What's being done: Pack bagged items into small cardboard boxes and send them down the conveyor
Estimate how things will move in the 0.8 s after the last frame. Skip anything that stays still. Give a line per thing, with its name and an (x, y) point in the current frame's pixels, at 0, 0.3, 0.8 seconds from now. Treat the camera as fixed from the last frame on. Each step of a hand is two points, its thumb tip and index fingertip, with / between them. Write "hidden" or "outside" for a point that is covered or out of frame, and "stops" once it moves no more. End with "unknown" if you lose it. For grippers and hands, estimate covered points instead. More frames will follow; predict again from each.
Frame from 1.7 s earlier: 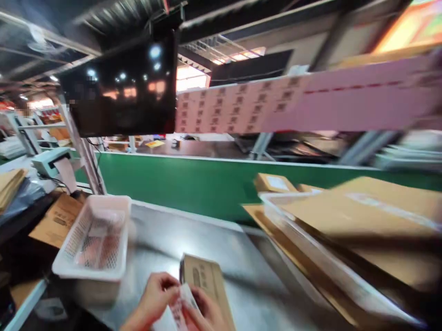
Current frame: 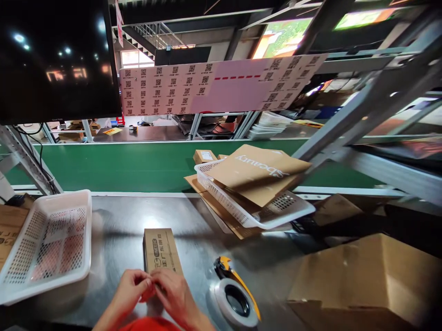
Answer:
white shipping label: hidden (157, 295) (159, 265)
left hand: (155, 278)/(154, 288) (158, 297)/(157, 297) (115, 291)/(115, 298)
right hand: (155, 281)/(151, 284) (165, 297)/(160, 299) (169, 251)/(169, 250)

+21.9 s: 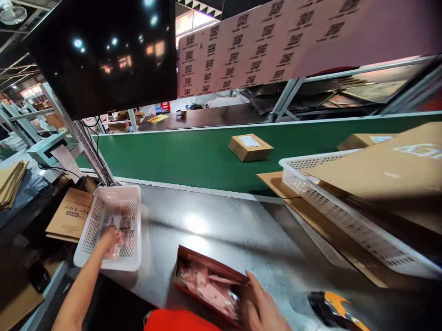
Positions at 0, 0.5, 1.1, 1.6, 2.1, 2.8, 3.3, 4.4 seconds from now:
small printed cardboard box: (211, 289) (209, 286) (217, 290) (207, 286) (217, 287) (212, 290) (229, 301) (223, 305)
pink item in clear plastic bag: (116, 241) (115, 252) (212, 278) (205, 285) hidden hidden hidden hidden
yellow tape dispenser with tape roll: (336, 314) (336, 314) (336, 314) (336, 314) (336, 314) (336, 314) hidden (234, 303)
left hand: (119, 237)/(118, 234) (113, 255)/(112, 253) (195, 271)/(200, 267) (204, 302)/(195, 285) (201, 280)/(199, 258) (192, 286)/(204, 276) (206, 287)/(218, 283) (205, 261)/(204, 274)
right hand: (248, 298)/(244, 270) (248, 298)/(242, 270) (249, 304)/(244, 270) outside/(223, 294) (227, 298)/(239, 272) (250, 311)/(240, 282) unknown

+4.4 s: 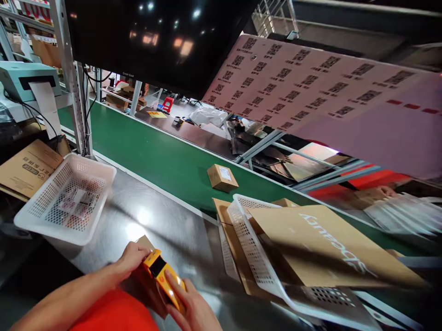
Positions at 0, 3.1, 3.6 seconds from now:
small printed cardboard box: (151, 280) hidden (148, 239)
yellow tape dispenser with tape roll: (166, 285) outside hidden
right hand: (173, 306)/(165, 272) outside/(212, 311) (148, 261)/(148, 244)

